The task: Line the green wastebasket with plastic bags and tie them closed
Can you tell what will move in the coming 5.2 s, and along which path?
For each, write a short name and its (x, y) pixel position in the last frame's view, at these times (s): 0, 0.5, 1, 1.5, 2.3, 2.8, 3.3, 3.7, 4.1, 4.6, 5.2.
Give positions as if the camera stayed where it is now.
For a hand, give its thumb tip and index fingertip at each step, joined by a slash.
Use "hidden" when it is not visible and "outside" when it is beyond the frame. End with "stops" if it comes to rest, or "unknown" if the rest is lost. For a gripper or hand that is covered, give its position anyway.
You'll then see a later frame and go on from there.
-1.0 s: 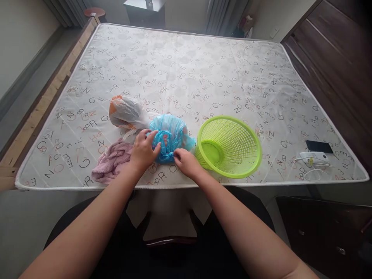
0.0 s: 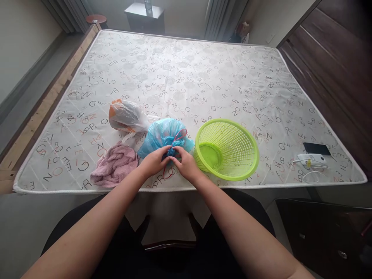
left hand: (170, 157)/(172, 147) (167, 155)/(168, 153) (161, 148)/(162, 151) (172, 157)/(168, 159) (169, 153)/(167, 157) (167, 152)/(165, 148) (171, 155)/(170, 154) (171, 160)/(173, 154) (167, 156)/(169, 157) stops
right hand: (172, 158)/(172, 149) (175, 155)/(171, 155) (176, 152)/(174, 152) (175, 154)/(173, 153) (171, 161)/(169, 157) (174, 158)/(171, 160) (175, 156)/(171, 154) (175, 159)/(173, 159) (172, 157)/(171, 160) (177, 157)/(176, 158) (175, 155)/(172, 154)

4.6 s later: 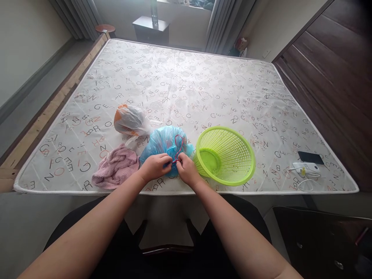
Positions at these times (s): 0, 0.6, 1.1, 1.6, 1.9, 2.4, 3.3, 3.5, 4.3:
left hand: (170, 163)/(172, 164) (169, 162)/(171, 163) (167, 155)/(169, 155) (157, 146)/(158, 146) (138, 138)/(139, 138) (169, 158)/(170, 157) (162, 154)/(166, 152) (159, 150)/(162, 148) (160, 152)/(163, 143)
right hand: (178, 161)/(178, 162) (177, 159)/(174, 158) (177, 160)/(175, 162) (174, 163)/(174, 160) (175, 161)/(177, 168) (172, 164)/(170, 157) (174, 179)/(165, 168) (173, 181)/(166, 173) (173, 175)/(172, 175)

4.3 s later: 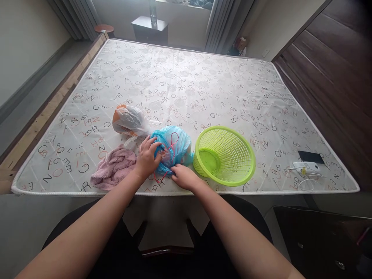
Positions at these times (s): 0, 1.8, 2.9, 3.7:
blue plastic bag with red drawstring: (170, 150) (164, 152) (167, 157) (168, 155)
left hand: (159, 152)/(162, 144) (140, 142)/(136, 137) (162, 159)/(161, 156) (160, 157)/(164, 145)
right hand: (172, 175)/(172, 176) (172, 163)/(171, 164) (174, 159)/(175, 155) (179, 166)/(186, 152)

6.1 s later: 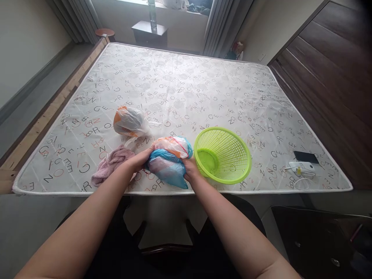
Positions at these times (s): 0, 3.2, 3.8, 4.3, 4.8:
blue plastic bag with red drawstring: (169, 167) (173, 167) (169, 163) (170, 160) (164, 156)
white and orange plastic bag with pale blue contents: (171, 151) (177, 153) (171, 145) (174, 141) (171, 141)
left hand: (155, 144)/(161, 151) (165, 173)/(169, 162) (163, 160)/(160, 146) unknown

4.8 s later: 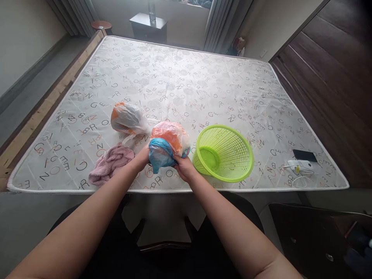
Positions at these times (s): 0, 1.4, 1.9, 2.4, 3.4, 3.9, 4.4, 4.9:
blue plastic bag with red drawstring: (162, 154) (170, 152) (164, 160) (155, 150) (163, 163) (161, 165) (161, 158) (167, 162)
white and orange plastic bag with pale blue contents: (170, 139) (164, 139) (160, 138) (180, 125) stops
left hand: (159, 147)/(159, 147) (165, 162)/(164, 163) (150, 164)/(151, 161) (147, 166)/(151, 159) (162, 158)/(164, 153) unknown
right hand: (172, 153)/(171, 147) (176, 150)/(176, 148) (179, 159)/(176, 153) (182, 153)/(182, 146) (177, 161)/(178, 160) (170, 162)/(171, 172) (172, 170)/(174, 162) (178, 179)/(172, 164)

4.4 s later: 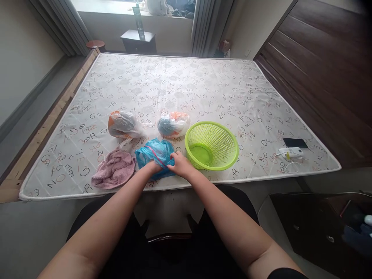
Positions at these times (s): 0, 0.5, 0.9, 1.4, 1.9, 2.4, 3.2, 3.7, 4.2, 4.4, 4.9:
blue plastic bag with red drawstring: (156, 157) (163, 161) (167, 158) (165, 159) (166, 157) stops
white and orange plastic bag with dark contents: (124, 126) (124, 126) (124, 126) (124, 126) (129, 126) (128, 174) (151, 202) (153, 213) (152, 209) (156, 205) (159, 214)
pink towel: (113, 170) (113, 170) (99, 170) (93, 168) (95, 171) stops
left hand: (174, 161)/(174, 156) (146, 158)/(149, 152) (126, 170)/(129, 160) (118, 140)/(104, 131) (134, 135)/(135, 137) (116, 186)/(120, 187) (142, 214)/(140, 194) (146, 204)/(152, 191) (126, 202)/(129, 197) (129, 205)/(129, 189) (145, 210)/(155, 201)
right hand: (167, 167)/(168, 160) (174, 176)/(168, 163) (175, 170)/(178, 155) (169, 158)/(167, 157) (168, 158)/(165, 157) (143, 186)/(139, 164) (153, 203)/(152, 189) (159, 203)/(148, 188) (178, 188)/(177, 190) (177, 187)/(179, 189) (167, 202)/(167, 201)

